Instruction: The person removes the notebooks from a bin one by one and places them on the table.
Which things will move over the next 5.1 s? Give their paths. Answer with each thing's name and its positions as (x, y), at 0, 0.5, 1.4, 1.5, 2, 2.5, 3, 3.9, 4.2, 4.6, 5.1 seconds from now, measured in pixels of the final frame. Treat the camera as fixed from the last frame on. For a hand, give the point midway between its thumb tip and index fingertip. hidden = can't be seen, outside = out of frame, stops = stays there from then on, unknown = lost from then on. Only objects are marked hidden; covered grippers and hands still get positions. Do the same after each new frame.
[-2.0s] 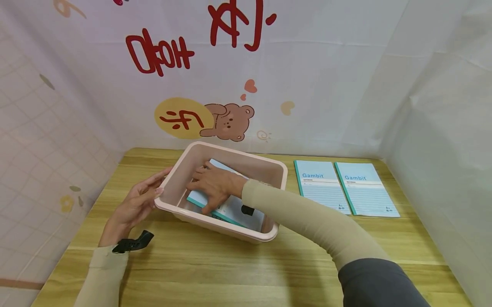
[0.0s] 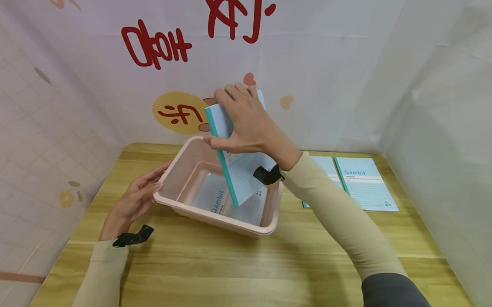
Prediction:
light blue Gambit notebook: (241, 148) (285, 141) (334, 185) (334, 192) (338, 221) (337, 239) (339, 247) (339, 250) (340, 257) stops
right hand: (210, 121) (259, 107) (319, 153) (320, 160) (317, 189) (311, 206) (310, 215) (311, 211) (310, 198) (307, 174) (281, 157)

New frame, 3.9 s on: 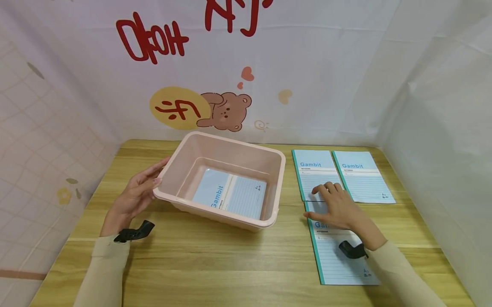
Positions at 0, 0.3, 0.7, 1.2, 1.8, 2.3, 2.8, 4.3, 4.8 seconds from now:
right hand: (311, 205) (309, 193) (306, 169) (280, 152) (234, 149) (206, 164) (196, 181) (201, 199) (198, 199)

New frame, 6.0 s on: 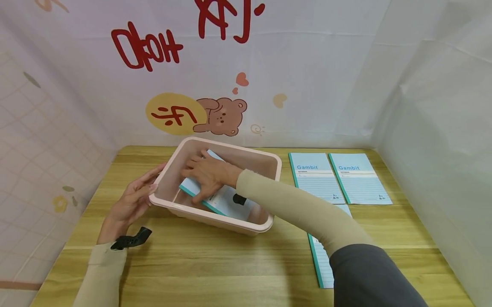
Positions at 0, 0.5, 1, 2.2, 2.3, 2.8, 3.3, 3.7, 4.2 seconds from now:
light blue Gambit notebook: (221, 188) (219, 182) (221, 174) (258, 147) (266, 146) (316, 161) (350, 174) (372, 189) (391, 212)
right hand: (185, 190) (182, 180) (185, 169) (223, 121) (233, 119) (287, 132) (326, 149) (349, 162) (367, 179)

